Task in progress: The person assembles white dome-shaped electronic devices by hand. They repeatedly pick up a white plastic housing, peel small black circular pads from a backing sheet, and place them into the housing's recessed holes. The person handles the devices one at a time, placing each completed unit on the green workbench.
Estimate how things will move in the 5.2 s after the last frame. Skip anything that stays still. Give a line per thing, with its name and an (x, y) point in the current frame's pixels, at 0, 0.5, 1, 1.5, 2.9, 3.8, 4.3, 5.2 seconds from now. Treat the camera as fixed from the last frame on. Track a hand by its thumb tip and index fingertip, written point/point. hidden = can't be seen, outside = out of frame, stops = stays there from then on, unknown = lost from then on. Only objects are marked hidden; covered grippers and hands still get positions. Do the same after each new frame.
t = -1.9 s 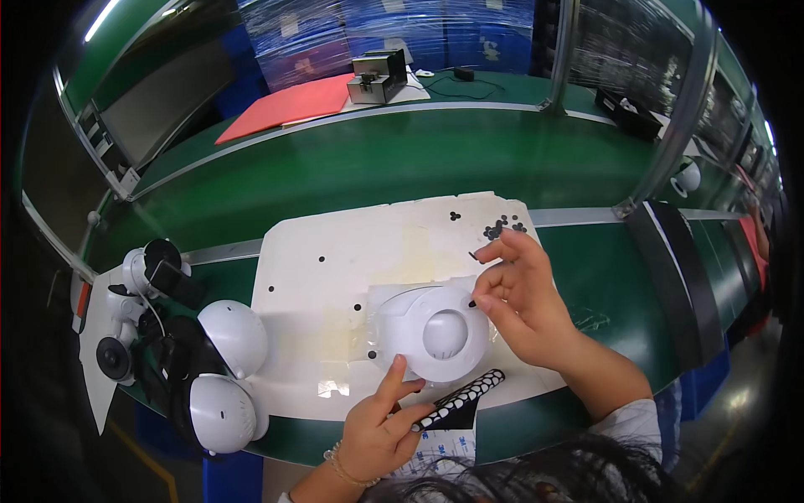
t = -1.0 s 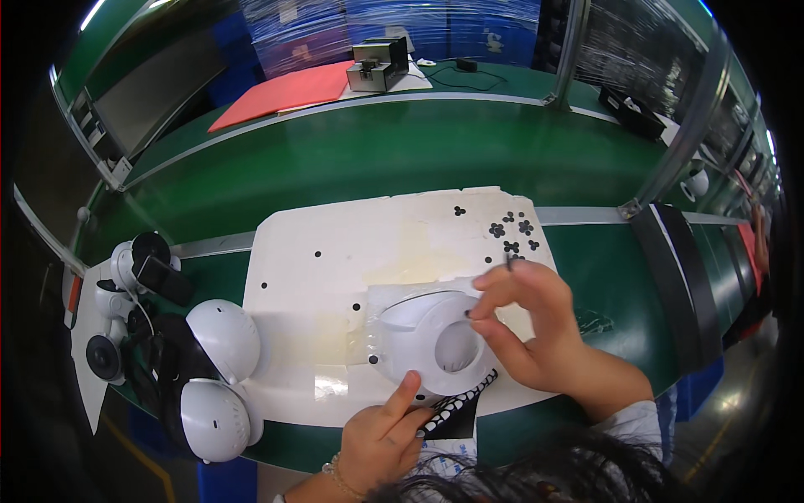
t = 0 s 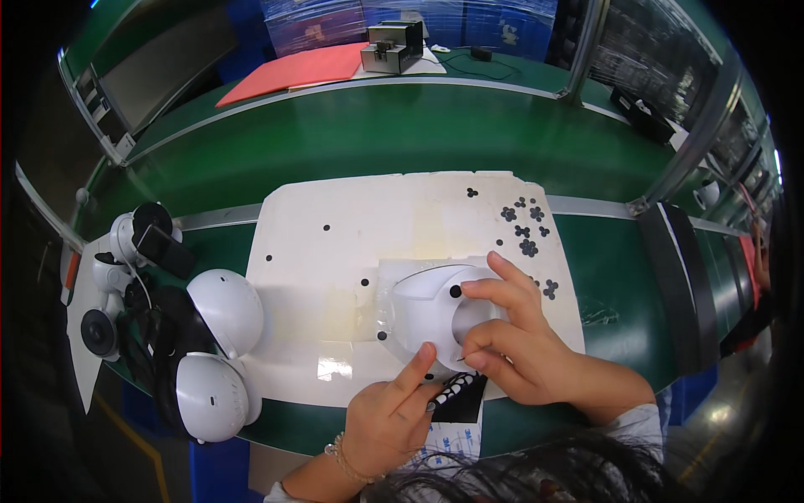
white dome device: (445, 317) (445, 317) (445, 317) (445, 317) (445, 317) (541, 145) (584, 151) (584, 151)
white dome device: (224, 312) (224, 312) (224, 312) (224, 312) (224, 312) (224, 312) (224, 312) (447, 314)
black pad backing sheet: (459, 395) (455, 398) (462, 386) (461, 390) (459, 390) (418, 413) (414, 440) (434, 406)
left hand: (421, 404)/(435, 387) (426, 403)/(434, 387) (428, 399)/(429, 389) (425, 400)/(425, 388) (421, 400)/(422, 386) (390, 421)/(379, 408) (391, 455)/(384, 435) (408, 413)/(391, 391)
right hand: (472, 359)/(475, 355) (477, 374)/(476, 357) (483, 401)/(484, 399) (501, 352)/(502, 344) (501, 353)/(500, 346) (544, 175)/(541, 160) (317, 371)/(293, 352) (488, 294)/(490, 254)

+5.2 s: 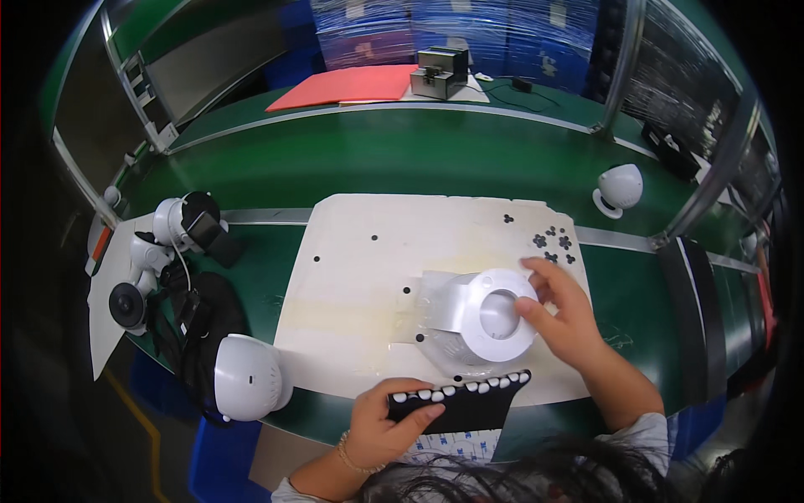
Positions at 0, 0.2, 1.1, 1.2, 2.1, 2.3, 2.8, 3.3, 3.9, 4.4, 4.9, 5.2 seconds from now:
black pad backing sheet: (462, 402) (468, 398) (474, 391) stops
small black round pad: hidden hidden hidden hidden (533, 270) (537, 272) (515, 287) (490, 303) stops
small black round pad: hidden hidden hidden hidden hidden hidden (553, 305) (514, 245) (506, 298) (484, 361) stops
left hand: (437, 407)/(425, 386) (444, 403)/(432, 383) (442, 403)/(443, 389) (444, 408)/(451, 390) (445, 404)/(454, 391) (444, 408)/(458, 378) (442, 402)/(454, 388) (443, 416)/(458, 392) stops
right hand: (519, 306)/(523, 273) (506, 396)/(516, 354) (511, 411)/(503, 409) (502, 401)/(497, 382) (535, 305)/(551, 238) (535, 307)/(559, 233) (536, 321)/(543, 292) (500, 307)/(514, 243) (513, 332)/(506, 317) (492, 365)/(491, 360) (490, 392)/(490, 367) (493, 410)/(496, 403)

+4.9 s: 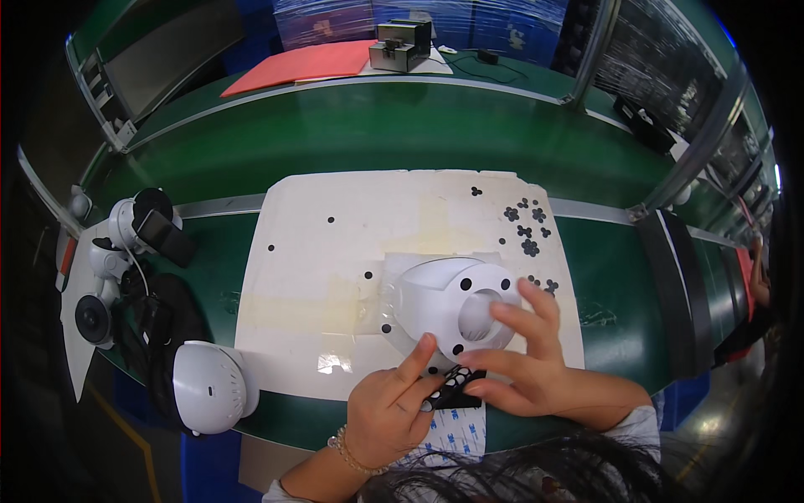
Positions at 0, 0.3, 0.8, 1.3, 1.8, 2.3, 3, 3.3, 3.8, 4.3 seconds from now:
white dome device: (454, 311) (454, 311) (454, 311) (454, 311) (502, 198) (561, 153) stops
white dome device: (211, 386) (211, 386) (211, 386) (211, 386) (211, 386) (211, 386) (336, 344) (455, 307) stops
black pad backing sheet: (455, 389) (453, 387) (455, 386) (454, 387) (451, 405) (449, 444) (389, 458) (433, 407) (439, 387) (434, 387)
left hand: (420, 400)/(436, 378) (418, 401)/(436, 379) (417, 398)/(430, 378) (416, 397)/(428, 379) (416, 427)/(422, 405) (392, 479)/(405, 461) (365, 490)/(366, 453) (403, 418)/(398, 395) (407, 390)/(392, 383) (402, 393)/(383, 384)
right hand: (469, 387)/(466, 361) (473, 404)/(476, 398) (503, 347)/(503, 342) (504, 357)/(506, 345) (550, 216)/(538, 193) (470, 201)/(460, 192) (368, 309)/(369, 301) (503, 272)/(495, 271) (486, 381)/(492, 346) (497, 377)/(503, 341)

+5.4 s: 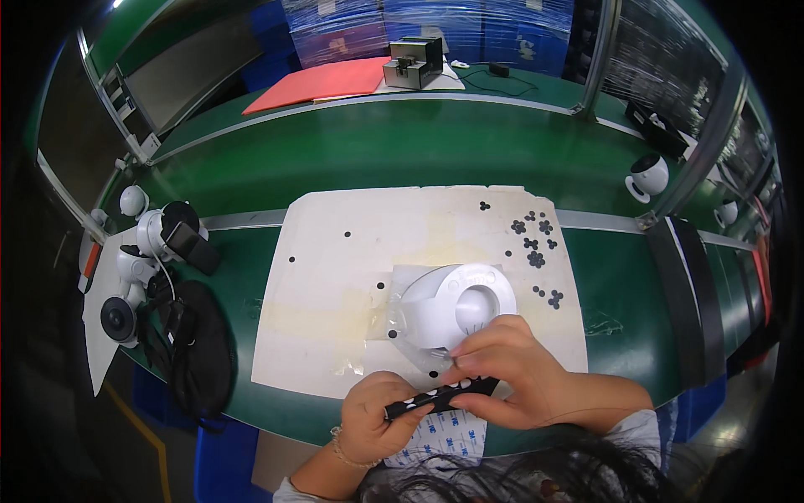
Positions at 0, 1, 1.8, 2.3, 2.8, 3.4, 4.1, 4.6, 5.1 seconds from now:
black pad backing sheet: (442, 397) (463, 385) (460, 387) (460, 390) (461, 388) (459, 387) (454, 396) (466, 380) (465, 383)
small black round pad: hidden (498, 240) (471, 278) (452, 303) (453, 295) stops
small black round pad: hidden (517, 214) (498, 252) (463, 262) (475, 312) (466, 354) stops
left hand: (431, 406)/(417, 398) (430, 406)/(438, 383) (436, 406)/(436, 382) (436, 407)/(439, 384) (429, 396)/(437, 381) (438, 390)/(439, 380) stops
right hand: (461, 401)/(448, 366) (508, 282)/(516, 212) (497, 295)/(496, 256) (467, 307)/(462, 264) (486, 337)/(478, 323) (477, 357)/(473, 357) (459, 397)/(455, 379) (509, 336)/(509, 330) (507, 338)/(507, 334)

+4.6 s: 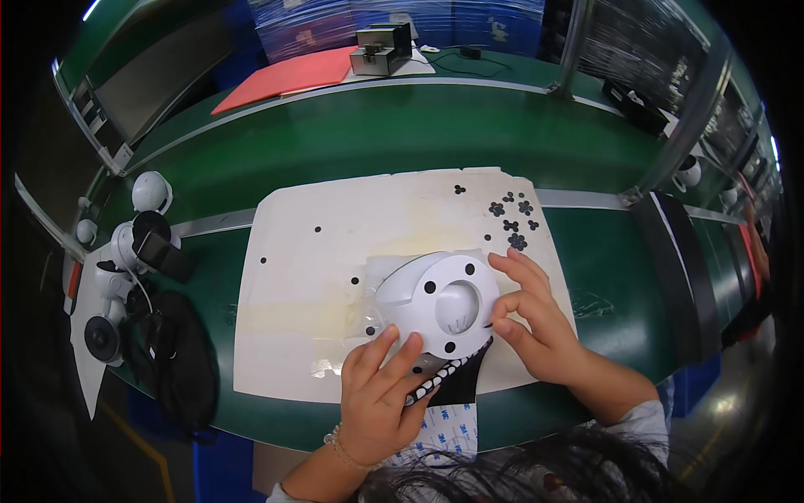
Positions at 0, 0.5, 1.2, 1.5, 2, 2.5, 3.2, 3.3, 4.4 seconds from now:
white dome device: (436, 306) (436, 306) (436, 306) (475, 209) (565, 142) stops
black pad backing sheet: (452, 376) (452, 379) (450, 376) (438, 384) (428, 366) (404, 366) (403, 371) (401, 379) (392, 379)
left hand: (425, 388)/(422, 376) (421, 388)/(419, 378) (424, 389)/(419, 378) (417, 393)/(413, 367) (404, 354)/(405, 331) (384, 365)/(371, 339) (376, 382)/(373, 366) (376, 391)/(375, 374) (365, 377)/(360, 365)
right hand: (495, 327)/(495, 320) (493, 329)/(492, 324) (488, 322)/(474, 298) (537, 204)/(516, 194) (525, 180)/(520, 170) (435, 355)/(426, 324) (448, 356)/(445, 333) (452, 361)/(447, 350) (439, 365)/(435, 347)

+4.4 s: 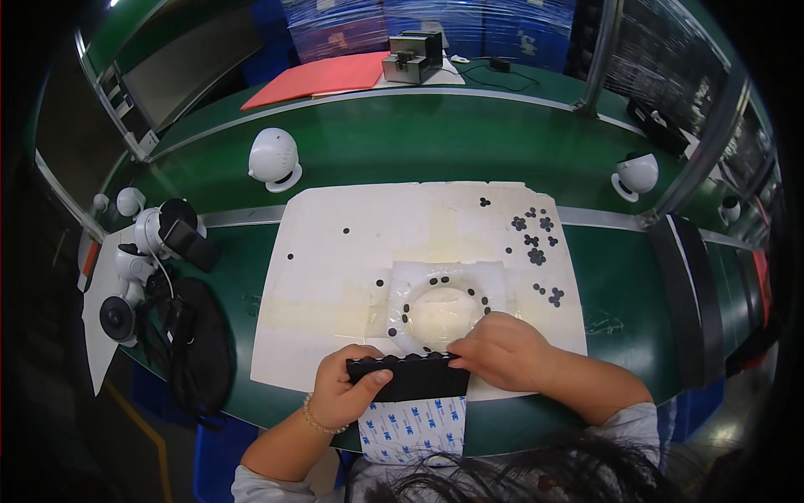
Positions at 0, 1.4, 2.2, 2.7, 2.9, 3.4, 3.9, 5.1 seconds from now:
white dome device: (274, 158) (274, 158) (274, 158) (384, 127) (410, 168) (463, 309) stops
black pad backing sheet: (410, 377) (416, 369) (440, 376) (445, 385) (439, 386) (418, 379) (429, 380) (466, 386)
left hand: (384, 374)/(380, 362) (384, 375)/(378, 360) (410, 389)/(416, 373) (409, 396)/(428, 375) (411, 398)/(421, 380) (384, 385)/(379, 371) (392, 386)/(389, 375) (410, 403)/(441, 388)
right hand: (455, 368)/(454, 349) (483, 326)/(473, 316) (413, 235)/(405, 203) (382, 175)/(364, 145) (427, 171)/(435, 106) (505, 311)/(551, 235) (493, 379)/(519, 338) (494, 293)/(520, 212)

